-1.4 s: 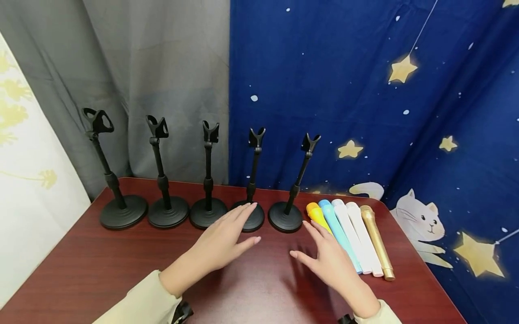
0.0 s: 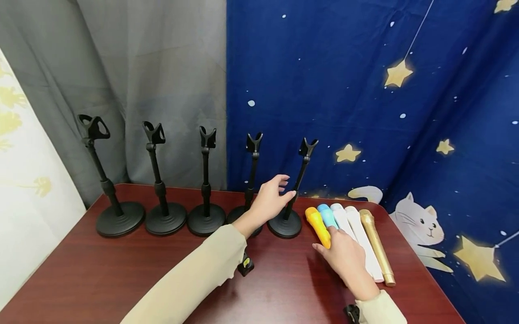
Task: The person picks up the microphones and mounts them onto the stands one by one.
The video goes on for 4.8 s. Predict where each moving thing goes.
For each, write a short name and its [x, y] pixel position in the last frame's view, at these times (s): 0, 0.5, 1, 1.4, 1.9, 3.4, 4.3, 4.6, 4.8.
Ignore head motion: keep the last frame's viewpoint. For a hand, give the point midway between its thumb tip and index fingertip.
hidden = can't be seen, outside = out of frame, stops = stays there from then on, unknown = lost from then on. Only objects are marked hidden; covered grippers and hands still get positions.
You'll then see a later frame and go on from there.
yellow microphone: [324, 236] [324, 236] [326, 239] [326, 241] [330, 245] [358, 248] [363, 223] [365, 215] [359, 209]
black microphone stand: [296, 189] [296, 190] [296, 191] [296, 191] [296, 192] [291, 210] [284, 226] stops
left hand: [288, 184] [295, 184] [296, 187] [295, 189] [296, 190] [290, 209] [285, 225] stops
right hand: [318, 240] [320, 243] [324, 246] [324, 249] [324, 250] [328, 229] [330, 214] [333, 199] [333, 192]

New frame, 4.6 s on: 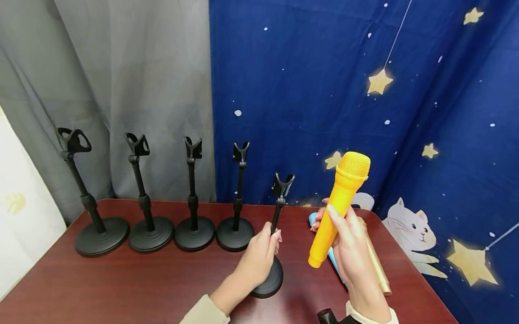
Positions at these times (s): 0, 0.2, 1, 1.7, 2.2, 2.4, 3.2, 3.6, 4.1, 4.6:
yellow microphone: [337, 207] [336, 201] [332, 176] [298, 154] [292, 165] [291, 162] [287, 164] stops
right hand: [321, 204] [320, 197] [311, 173] [280, 157] [266, 166] [265, 167] [266, 166] [265, 169] [262, 172] [262, 174]

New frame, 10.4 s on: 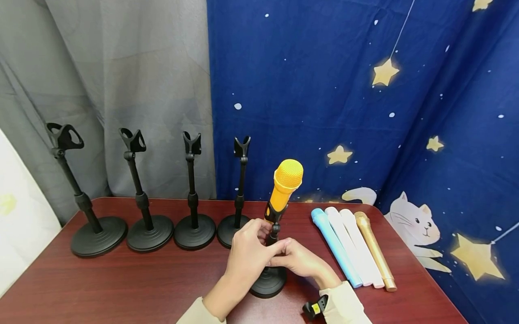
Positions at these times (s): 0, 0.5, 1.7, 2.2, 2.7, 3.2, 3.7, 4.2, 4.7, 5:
left hand: [276, 237] [271, 238] [272, 241] [274, 238] [274, 239] [273, 242] [265, 257] [256, 275] [256, 279] [258, 275]
right hand: [259, 264] [258, 264] [258, 264] [260, 265] [258, 265] [258, 265] [260, 268] [268, 273] stops

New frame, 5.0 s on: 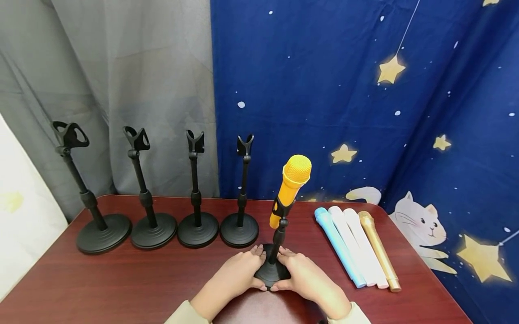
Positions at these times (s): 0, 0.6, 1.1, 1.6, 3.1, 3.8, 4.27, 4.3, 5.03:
yellow microphone: [288, 192] [291, 184] [293, 177] [293, 171] [294, 167] stops
light blue microphone: [340, 247] [340, 247] [340, 247] [340, 247] [340, 247] [340, 247] [340, 247] [340, 247] [337, 236]
black microphone stand: [279, 238] [282, 228] [284, 219] [286, 212] [286, 206] stops
left hand: [261, 273] [266, 262] [269, 254] [271, 249] [258, 219] [237, 194] stops
right hand: [267, 273] [271, 263] [273, 257] [275, 248] [319, 226] [335, 234] [331, 238] [330, 239] [332, 246]

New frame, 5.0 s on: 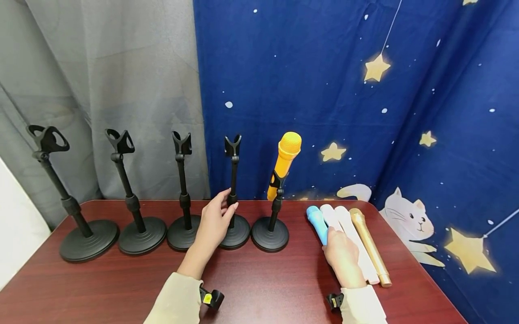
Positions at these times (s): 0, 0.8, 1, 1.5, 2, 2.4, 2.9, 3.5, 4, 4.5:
light blue microphone: [324, 235] [323, 227] [326, 223] [333, 219] [335, 216] [334, 213] [340, 209] [332, 206] [326, 207] [316, 193]
black microphone stand: [233, 200] [233, 199] [232, 199] [234, 201] [242, 206] [260, 225] [274, 241] [272, 248] stops
left hand: [230, 196] [230, 196] [230, 197] [231, 198] [241, 207] [259, 231] [273, 249] [272, 256] stops
right hand: [324, 245] [325, 229] [329, 224] [333, 212] [334, 210] [326, 210] [329, 206] [320, 206] [316, 204] [312, 189]

